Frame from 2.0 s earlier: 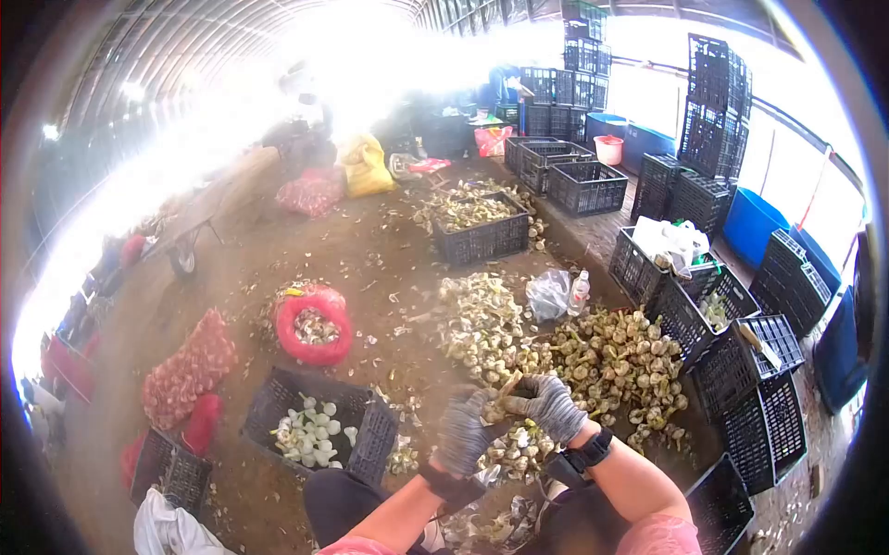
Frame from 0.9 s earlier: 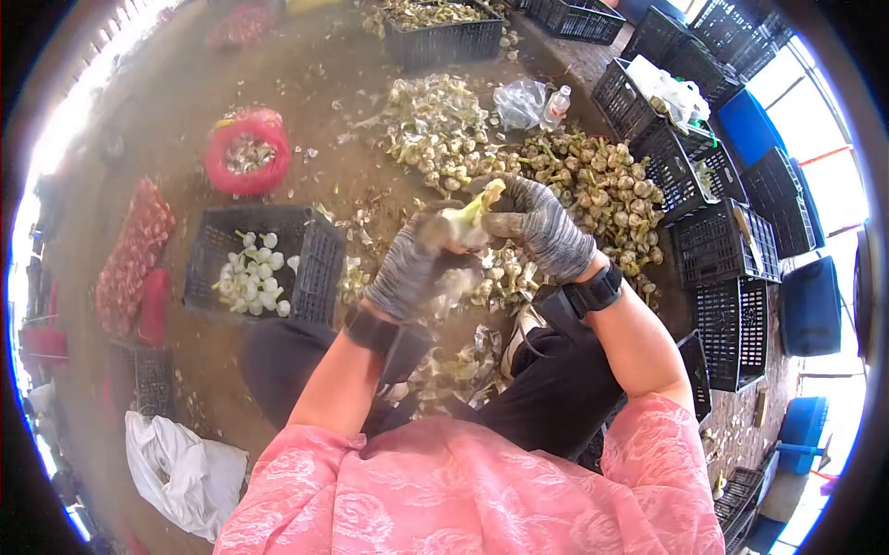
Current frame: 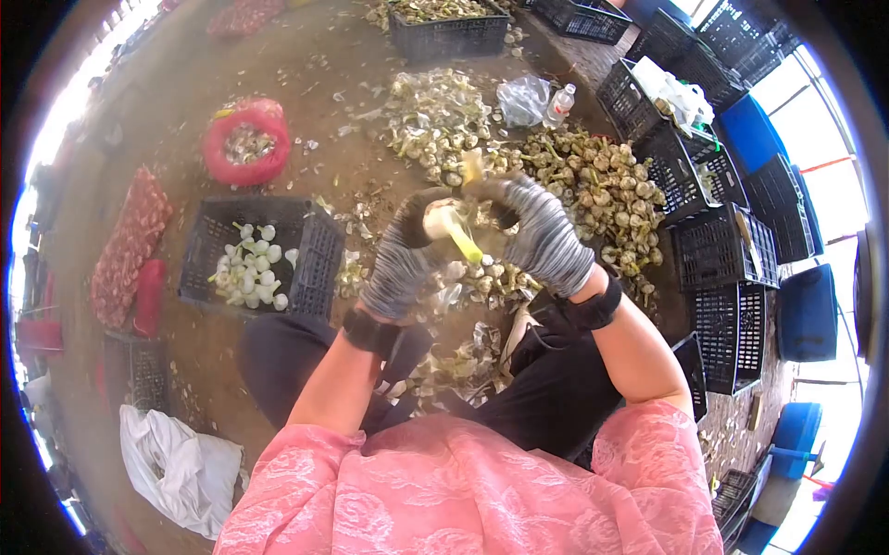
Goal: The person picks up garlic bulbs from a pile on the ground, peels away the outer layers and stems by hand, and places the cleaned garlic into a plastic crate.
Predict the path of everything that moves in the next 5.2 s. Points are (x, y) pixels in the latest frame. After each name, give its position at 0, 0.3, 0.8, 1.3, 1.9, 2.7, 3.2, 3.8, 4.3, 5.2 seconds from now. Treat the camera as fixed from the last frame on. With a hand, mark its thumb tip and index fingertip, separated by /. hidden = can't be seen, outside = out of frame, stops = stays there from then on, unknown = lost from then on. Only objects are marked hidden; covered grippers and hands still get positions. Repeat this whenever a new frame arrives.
garlic bulb with long green stem: (443, 221) (443, 227) (460, 233) (470, 247) (456, 241) (422, 223) (432, 230) (498, 246) (410, 212) (381, 211)
left hand: (457, 241)/(450, 194) (457, 252)/(448, 199) (463, 265)/(460, 207) (459, 270)/(469, 214) (473, 257)/(466, 195) (409, 232)/(409, 193) (423, 220)/(424, 204) (498, 259)/(505, 233) (393, 197)/(406, 191) (371, 201)/(379, 207)
right hand: (476, 232)/(477, 192) (491, 208)/(494, 192) (499, 237)/(497, 209) (501, 215)/(505, 208) (472, 234)/(469, 217) (515, 215)/(510, 194) (514, 233)/(506, 225) (515, 253)/(514, 247) (525, 258)/(526, 239) (519, 237)/(502, 230)

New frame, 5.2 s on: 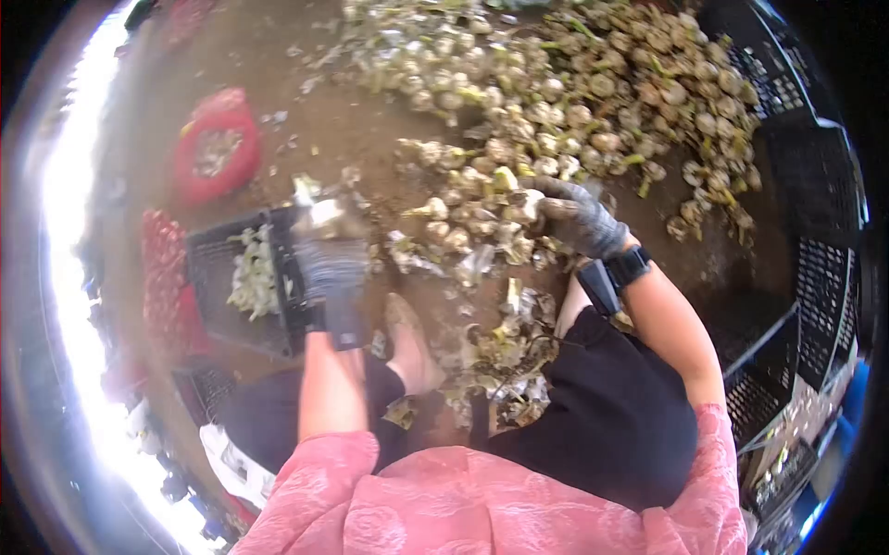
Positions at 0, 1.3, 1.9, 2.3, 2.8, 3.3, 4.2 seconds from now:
garlic bulb with long green stem: (324, 215) hidden hidden (391, 89) (208, 271) (190, 303) (183, 303)
garlic bulb with thick yellowish stem: (526, 204) (216, 458) (448, 42) outside (317, 254) (309, 345) (288, 353)
left hand: (304, 209)/(320, 211) (320, 309)/(311, 262) (466, 116)/(478, 50) (324, 78)/(382, 62) (193, 290)/(200, 264) (182, 325)/(176, 302) (174, 324)/(179, 297)
right hand: (543, 202)/(519, 184) (205, 490)/(184, 402) (447, 16)/(350, 26) outside (302, 224)/(298, 214) (291, 329)/(286, 308) (260, 327)/(267, 319)

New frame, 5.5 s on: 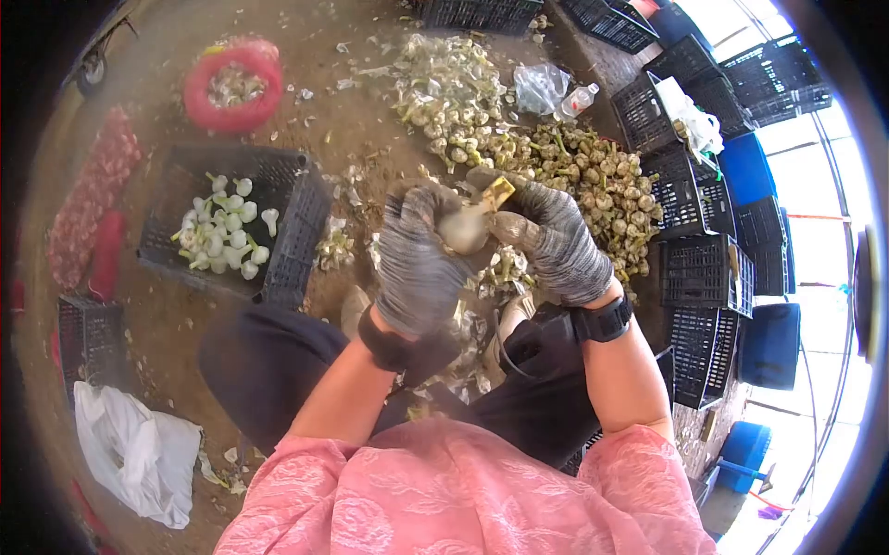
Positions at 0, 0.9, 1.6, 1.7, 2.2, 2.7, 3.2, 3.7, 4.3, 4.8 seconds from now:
garlic bulb with thick yellowish stem: (465, 228) (453, 198) (466, 209) (483, 205) (494, 209) (486, 217) (480, 222) (473, 243) (469, 230) (483, 239)
left hand: (501, 249)/(455, 207) (460, 211)/(450, 171) (452, 199)/(463, 184) (458, 204)/(474, 191) (493, 233)/(492, 184) (500, 245)/(495, 187) (463, 233)/(488, 194) (456, 265)/(480, 207) (494, 263)/(480, 193) (490, 262)/(493, 199)
right hand: (496, 218)/(479, 183) (520, 227)/(506, 204) (496, 261)/(503, 199) (490, 254)/(510, 183) (514, 231)/(526, 183) (518, 224)/(518, 190) (531, 227)/(508, 195) (547, 217)/(532, 184) (501, 249)/(508, 221) (531, 206)/(533, 200)

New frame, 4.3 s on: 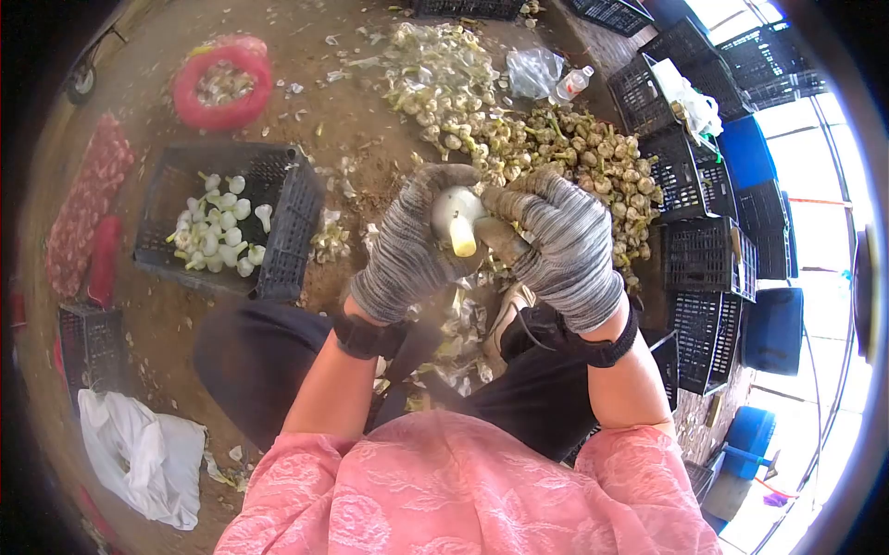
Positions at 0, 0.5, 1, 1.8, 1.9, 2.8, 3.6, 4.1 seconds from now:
garlic bulb with thick yellowish stem: (457, 215) (471, 223) (404, 183) hidden hidden hidden hidden hidden
left hand: (485, 248)/(467, 176) (478, 248)/(482, 181) (390, 169)/(422, 174) (359, 170)/(368, 175) (411, 184)/(419, 200) (535, 252)/(523, 228) (550, 253)/(535, 221) (530, 213)/(534, 223)
right hand: (491, 233)/(497, 203) (521, 187)/(523, 182) (536, 186)/(520, 175) (553, 224)/(556, 218) (535, 250)/(537, 242) (540, 224)/(537, 224) (549, 233)/(545, 227) (557, 237)/(549, 226)

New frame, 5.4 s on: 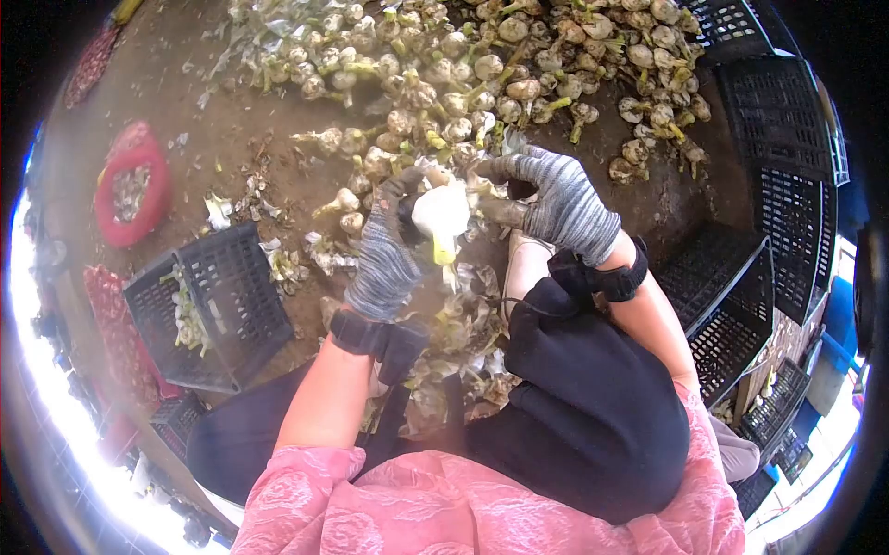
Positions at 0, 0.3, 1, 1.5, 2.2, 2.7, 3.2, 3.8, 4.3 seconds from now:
garlic bulb with yellow-green stem: (442, 212) (444, 217) (444, 228) (430, 213) (163, 269) hidden hidden hidden hidden
large garlic bulb with short stem: (374, 230) (374, 230) (374, 230) (374, 230) (374, 230) (396, 228) (424, 226) (451, 207) (446, 225)
left hand: (448, 227)/(422, 175) (462, 236)/(435, 189) (430, 242)/(444, 184) (433, 224)/(439, 185) (158, 260)/(168, 248) (384, 241)/(377, 214) (435, 231)/(415, 203) (493, 239)/(455, 181) (473, 221)/(438, 180)
right hand: (491, 217)/(487, 175) (485, 222)/(478, 198) (499, 193)/(497, 178) (473, 215)/(472, 201) (462, 272)/(444, 260) (450, 238)/(452, 226) (443, 222)/(451, 209) (475, 212)/(466, 181) (478, 212)/(472, 197)

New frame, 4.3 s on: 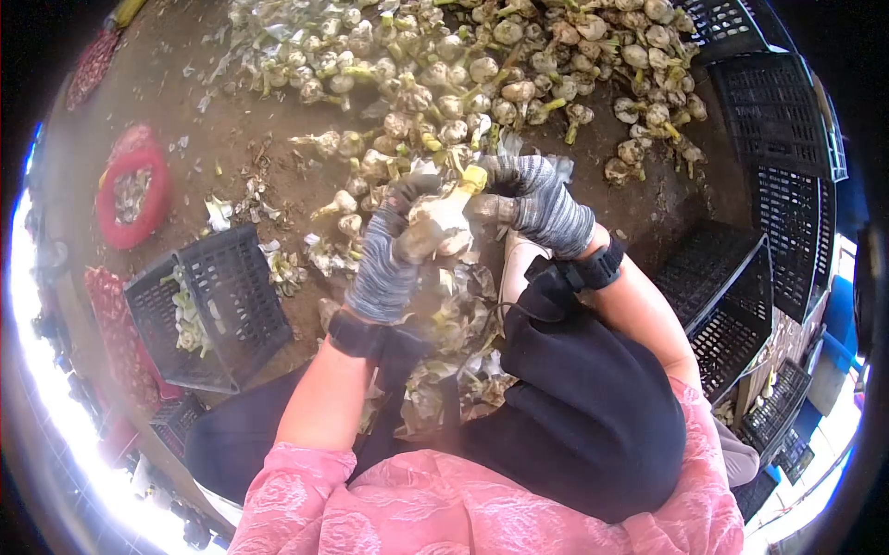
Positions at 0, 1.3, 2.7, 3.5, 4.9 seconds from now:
large garlic bulb with short stem: (440, 225) (418, 215) (445, 238) (439, 232) (420, 206)
left hand: (464, 220)/(430, 181) (417, 223)/(413, 178) (428, 252)/(442, 189) (419, 242)/(435, 194) (378, 209)/(408, 176)
right hand: (470, 210)/(464, 196) (503, 161)/(491, 158) (487, 186)/(487, 169) (468, 211)/(468, 208) (476, 185)/(469, 174)

